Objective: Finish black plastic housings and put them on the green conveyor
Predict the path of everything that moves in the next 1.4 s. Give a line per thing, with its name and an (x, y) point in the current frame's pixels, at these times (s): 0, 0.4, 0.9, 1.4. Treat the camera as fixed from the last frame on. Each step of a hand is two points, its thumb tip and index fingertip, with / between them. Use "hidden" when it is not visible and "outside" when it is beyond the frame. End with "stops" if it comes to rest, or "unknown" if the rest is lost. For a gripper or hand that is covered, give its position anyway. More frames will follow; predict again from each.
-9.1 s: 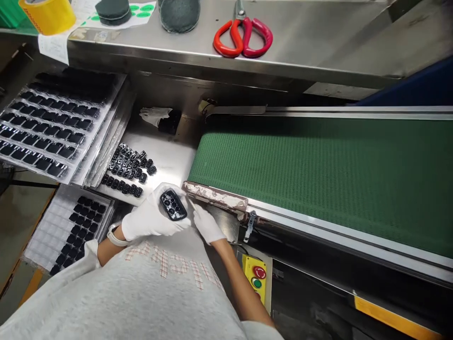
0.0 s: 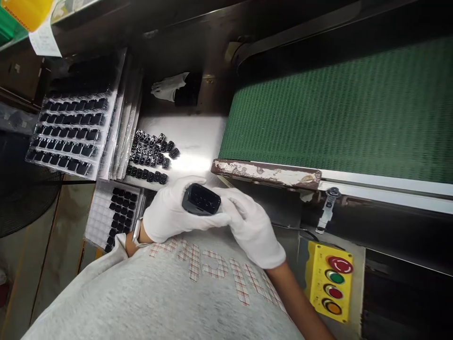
black plastic housing: (202, 199) (198, 201) (196, 205) (189, 209)
left hand: (230, 217)/(204, 180) (226, 220)/(198, 168) (220, 216)/(210, 179) (207, 219)/(204, 182)
right hand: (216, 198)/(207, 193) (206, 194)/(200, 192) (201, 196)/(195, 193) (181, 191)/(186, 196)

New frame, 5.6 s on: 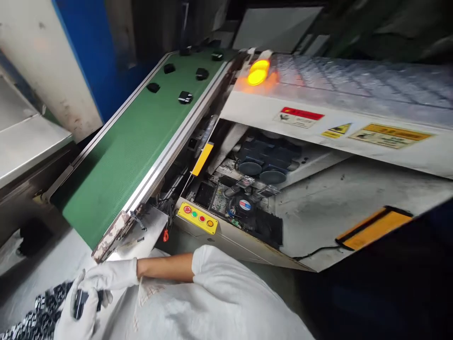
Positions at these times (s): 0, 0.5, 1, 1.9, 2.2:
black plastic housing: (81, 303) (85, 309) (82, 312) (87, 295) (84, 303)
left hand: (92, 291)/(82, 261) (107, 303)/(82, 279) (107, 305)/(82, 279) (106, 307)/(70, 285) (104, 312)/(74, 288)

